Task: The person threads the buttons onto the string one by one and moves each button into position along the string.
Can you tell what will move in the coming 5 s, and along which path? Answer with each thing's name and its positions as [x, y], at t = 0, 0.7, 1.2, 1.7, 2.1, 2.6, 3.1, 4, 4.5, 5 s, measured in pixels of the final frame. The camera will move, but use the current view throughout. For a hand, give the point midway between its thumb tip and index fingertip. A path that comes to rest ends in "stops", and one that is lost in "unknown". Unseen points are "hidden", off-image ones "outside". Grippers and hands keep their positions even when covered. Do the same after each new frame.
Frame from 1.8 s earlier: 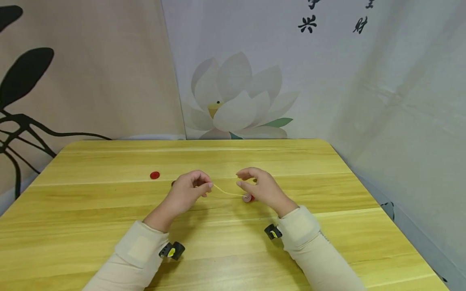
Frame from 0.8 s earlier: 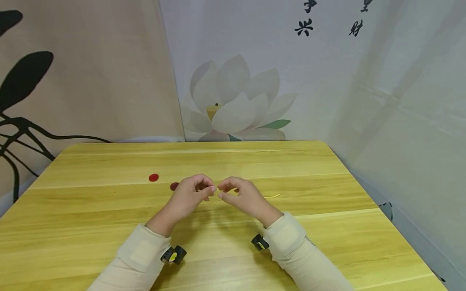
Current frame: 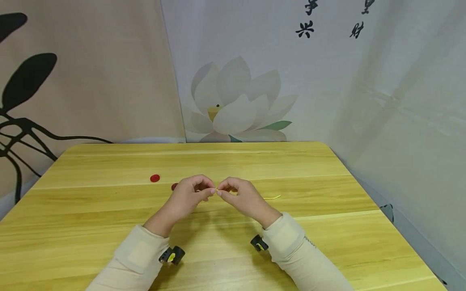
yellow string: [234, 194] [235, 193] [237, 194] [239, 193] [240, 193] [241, 193] stops
left hand: [211, 189] [208, 188] [201, 184] [193, 184] [188, 185] [184, 191] [182, 196] [185, 206] stops
right hand: [213, 192] [214, 193] [217, 193] [219, 193] [220, 193] [221, 193] stops

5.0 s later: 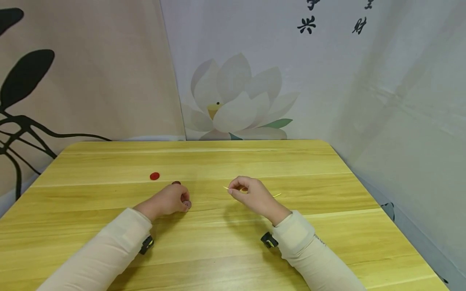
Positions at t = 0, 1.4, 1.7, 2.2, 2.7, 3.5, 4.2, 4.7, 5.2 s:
pale pink button: [186, 204] [188, 194] [192, 189] [199, 185] [206, 183] [214, 186] [219, 189] stops
left hand: [185, 206] [187, 196] [189, 191] [195, 187] [202, 184] [211, 188] [214, 190] stops

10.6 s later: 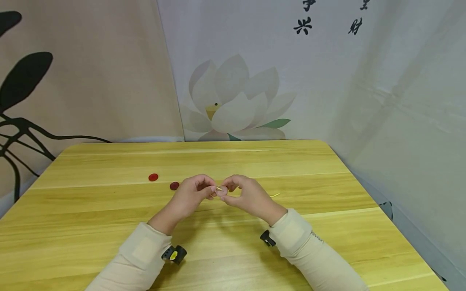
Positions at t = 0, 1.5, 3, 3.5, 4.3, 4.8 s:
yellow string: [234, 193] [227, 187] [231, 192] [231, 192] [231, 193] [224, 193]
pale pink button: [222, 191] [233, 189] [240, 197] [240, 199] [239, 200] hidden
left hand: [212, 188] [206, 185] stops
right hand: [217, 194] [225, 190] [234, 198] [235, 201] [229, 195] [221, 189]

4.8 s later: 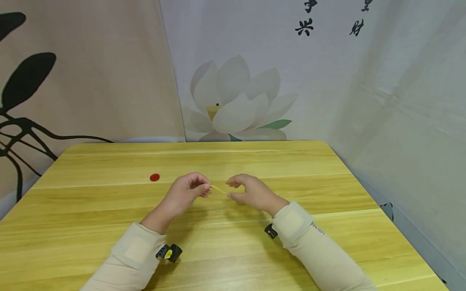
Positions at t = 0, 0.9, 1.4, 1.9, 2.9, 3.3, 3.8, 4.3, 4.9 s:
yellow string: [226, 193] [232, 193] [231, 193] [231, 193] [232, 194] [233, 192] stops
left hand: [205, 186] [206, 187] [208, 189] [208, 190] [199, 183] [187, 175] [174, 171] [170, 173] [169, 178]
right hand: [222, 189] [213, 191] [212, 193] [211, 194] [214, 195] stops

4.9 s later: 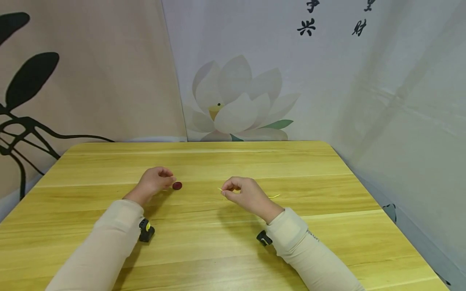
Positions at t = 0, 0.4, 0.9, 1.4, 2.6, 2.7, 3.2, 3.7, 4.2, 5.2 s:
dark maroon button: [177, 186] [177, 186] [177, 186] [179, 185] [179, 184] [179, 184] [178, 181] [179, 177] [182, 172] [193, 169]
left hand: [171, 177] [171, 181] [174, 183] [175, 186] [176, 187] [176, 187] [175, 184] [175, 179] [180, 174] [189, 172]

